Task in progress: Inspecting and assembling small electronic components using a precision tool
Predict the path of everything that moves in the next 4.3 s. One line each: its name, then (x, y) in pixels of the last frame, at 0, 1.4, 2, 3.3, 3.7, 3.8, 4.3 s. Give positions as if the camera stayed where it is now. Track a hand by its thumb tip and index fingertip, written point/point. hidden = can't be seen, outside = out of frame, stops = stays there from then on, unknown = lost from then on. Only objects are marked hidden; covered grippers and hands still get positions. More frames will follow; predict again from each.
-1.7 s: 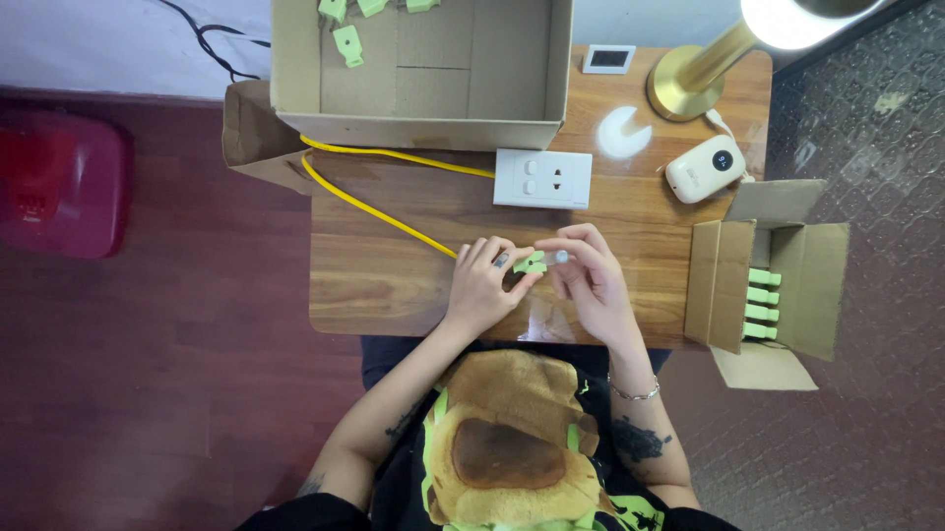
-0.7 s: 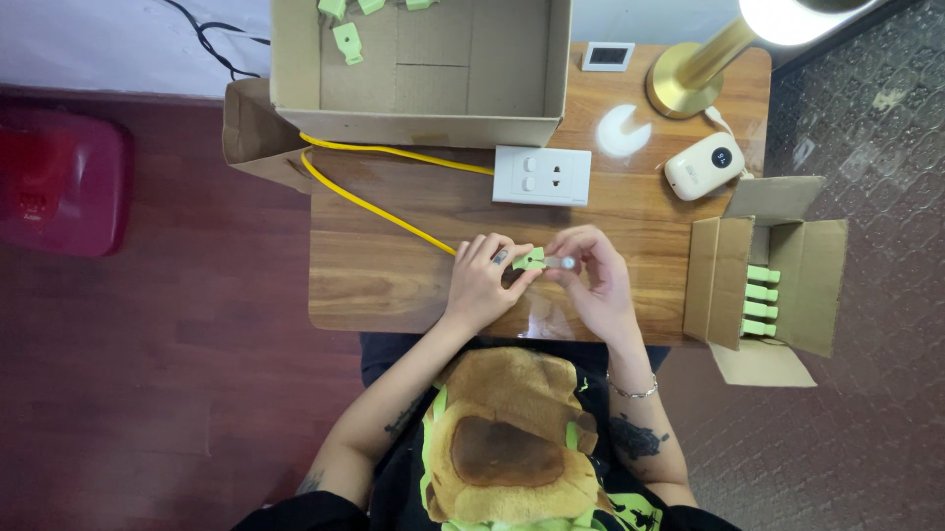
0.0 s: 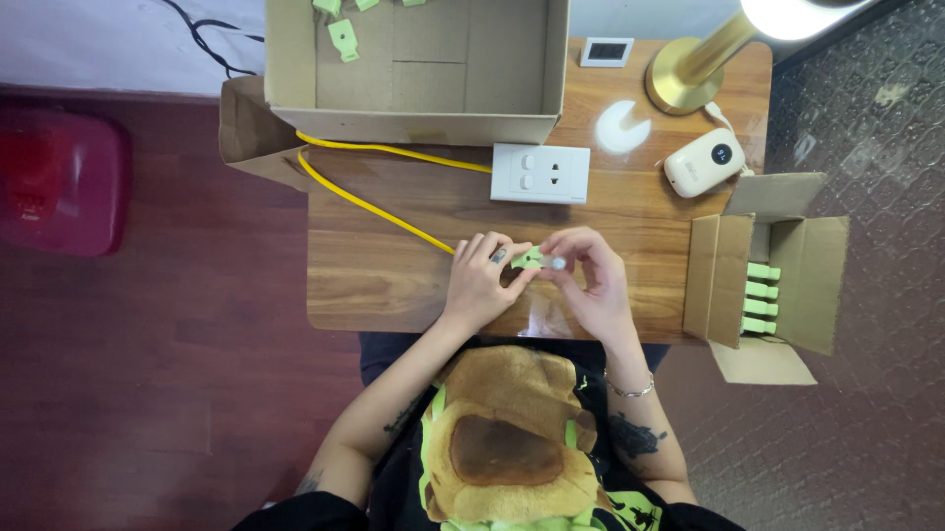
clear-handled screwdriver: (551, 263) (601, 258) (636, 209) stops
metal plug prong: hidden hidden (551, 249) (555, 242) (544, 267) (545, 267) hidden
metal plug prong: hidden hidden (551, 258) (555, 251) (544, 275) (546, 276) hidden
left hand: (533, 271)/(528, 247) (536, 269)/(527, 247) (536, 269)/(527, 246) (529, 262)/(533, 239) (519, 285)/(525, 262) stops
right hand: (534, 271)/(556, 256) (601, 263)/(618, 257) (636, 245)/(648, 238) (476, 98)/(463, 93) unknown

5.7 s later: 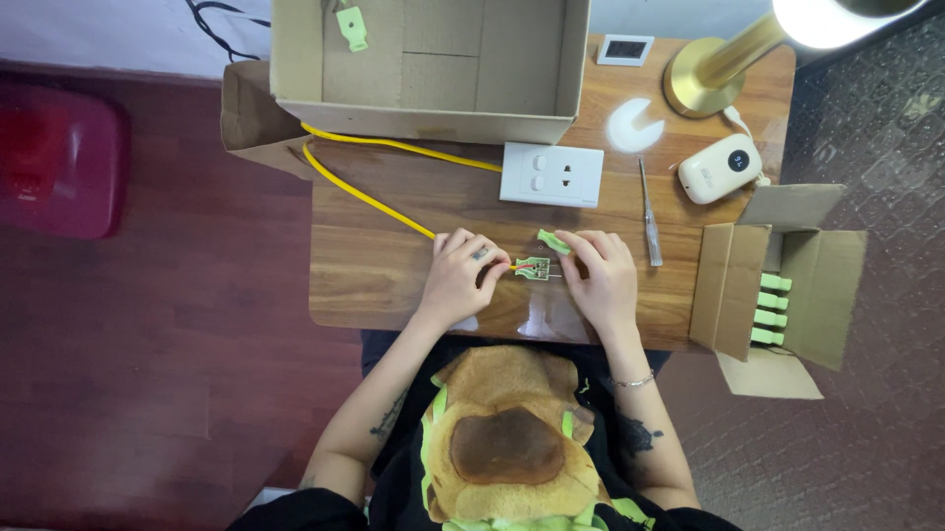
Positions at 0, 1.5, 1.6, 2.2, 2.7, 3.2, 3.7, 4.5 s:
green plug cover: (554, 242) (590, 230) stops
metal plug prong: (551, 265) (552, 263) (553, 264) (575, 244) stops
metal plug prong: (552, 276) (552, 275) (551, 275) (552, 275) (552, 275) (548, 275) (569, 251) (567, 249)
right hand: (564, 252)/(559, 237) (556, 267)/(556, 266) (555, 266)/(555, 266) (585, 253)/(583, 253) (563, 273)/(560, 268) (553, 279)/(553, 275) (576, 261)/(575, 262) (545, 280)/(547, 259)

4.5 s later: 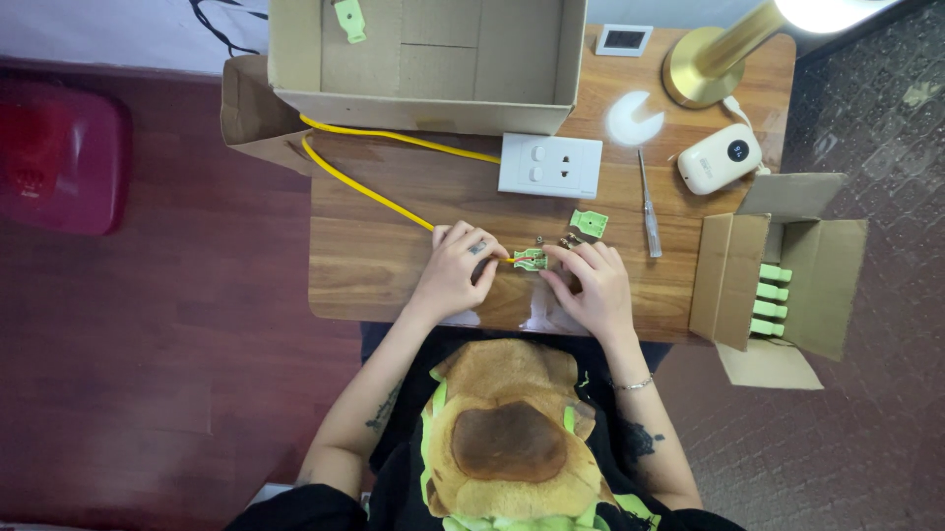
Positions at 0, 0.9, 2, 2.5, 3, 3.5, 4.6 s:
metal plug prong: (565, 242) (565, 242) (565, 242) (566, 243) (558, 255) (550, 261) hidden
left hand: (497, 264)/(502, 259) (537, 211)/(542, 209) (532, 270)/(532, 245) stops
right hand: (543, 271)/(545, 251) (544, 272)/(546, 250) (548, 270)/(550, 248) (575, 251)/(575, 249) (565, 255)/(563, 256) (553, 261)/(555, 263) (583, 243)/(585, 246)

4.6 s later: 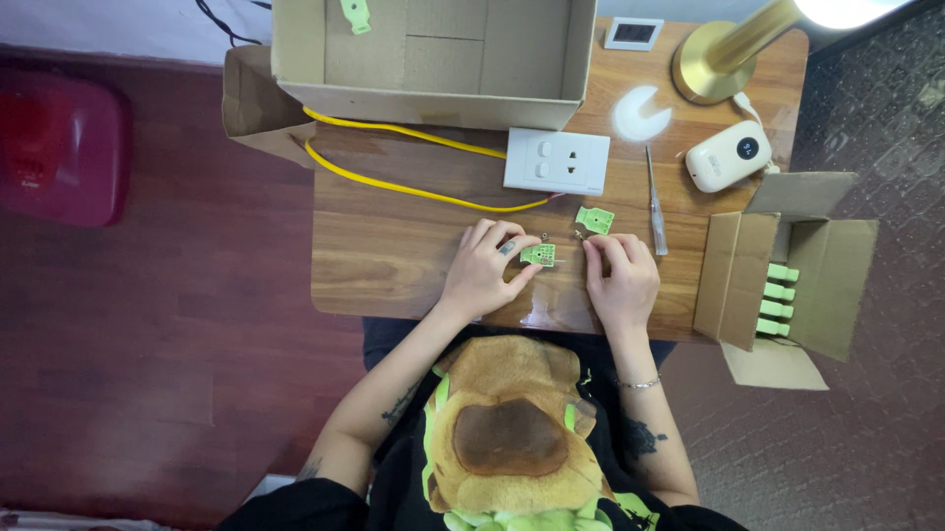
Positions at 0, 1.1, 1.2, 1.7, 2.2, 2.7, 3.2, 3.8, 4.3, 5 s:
green plug cover: (595, 220) (595, 220) (595, 220) (595, 220) (595, 218) (594, 233) (591, 234) (545, 253) (538, 253) (544, 263)
metal plug prong: (582, 235) (550, 257) (552, 259) (554, 261) (558, 261) (557, 261) (557, 262) hidden hidden hidden
right hand: (589, 241)/(591, 244) (550, 257)/(552, 253) (548, 258)/(550, 251) (557, 257)/(565, 239) (601, 229)/(601, 213) (600, 243)/(603, 224) (589, 251)/(604, 228) (548, 267)/(554, 242) (544, 265)/(544, 241) (552, 268)/(552, 253)

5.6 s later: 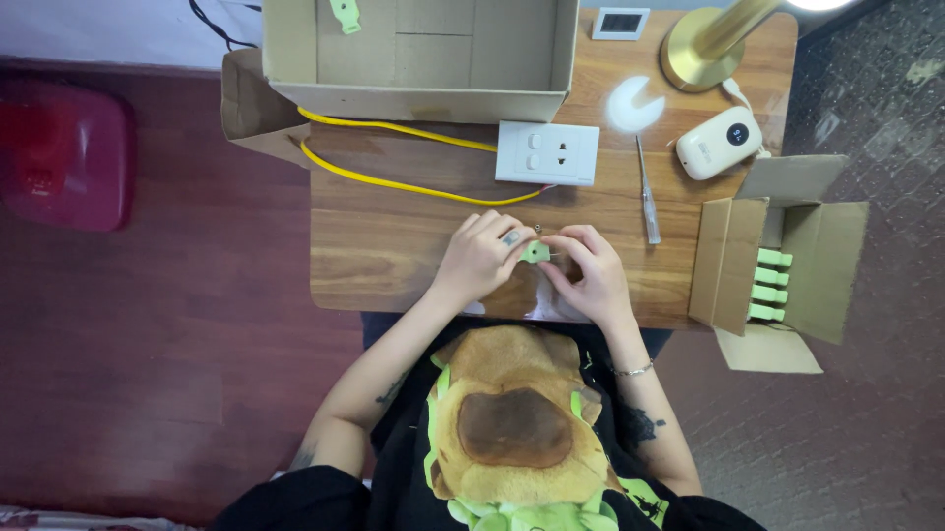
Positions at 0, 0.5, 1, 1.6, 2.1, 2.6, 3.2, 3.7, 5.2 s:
green plug base: (534, 252) (532, 251) (531, 250) (538, 251) (537, 249) (537, 248) (531, 247) (521, 220) (536, 215)
green plug cover: (534, 255) (532, 254) (531, 252) (538, 252) (537, 250) (537, 250) (533, 250) (522, 221) (536, 215)
left hand: (527, 244)/(527, 238) (522, 235)/(518, 233) (515, 228)/(510, 227) (531, 253)/(521, 248) (529, 265)/(520, 253) (525, 261)/(522, 253) (517, 264)/(521, 253) (507, 234)/(515, 215) (528, 232)/(533, 212)
right hand: (542, 261)/(544, 242) (540, 261)/(542, 240) (539, 259)/(542, 238) (539, 259)/(542, 238) (539, 259)/(542, 238) (539, 259)/(542, 238) (539, 258)/(542, 237) (564, 239)/(558, 228) (540, 224)/(551, 225)

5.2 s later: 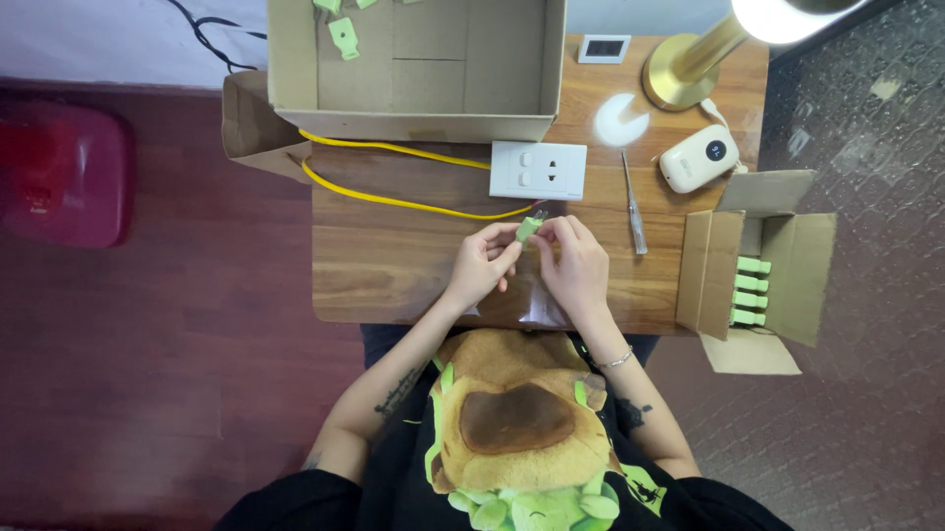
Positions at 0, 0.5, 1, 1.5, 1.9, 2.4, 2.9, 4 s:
clear-handled screwdriver: (632, 205) (633, 203) (641, 208) (568, 256) (562, 253) stops
right hand: (531, 237)/(541, 238) (624, 229)/(641, 215) (642, 228)/(655, 233) (584, 271)/(583, 262) (582, 271)/(573, 262) (573, 265)/(568, 255) (569, 268)/(566, 251) (577, 256)/(562, 230)

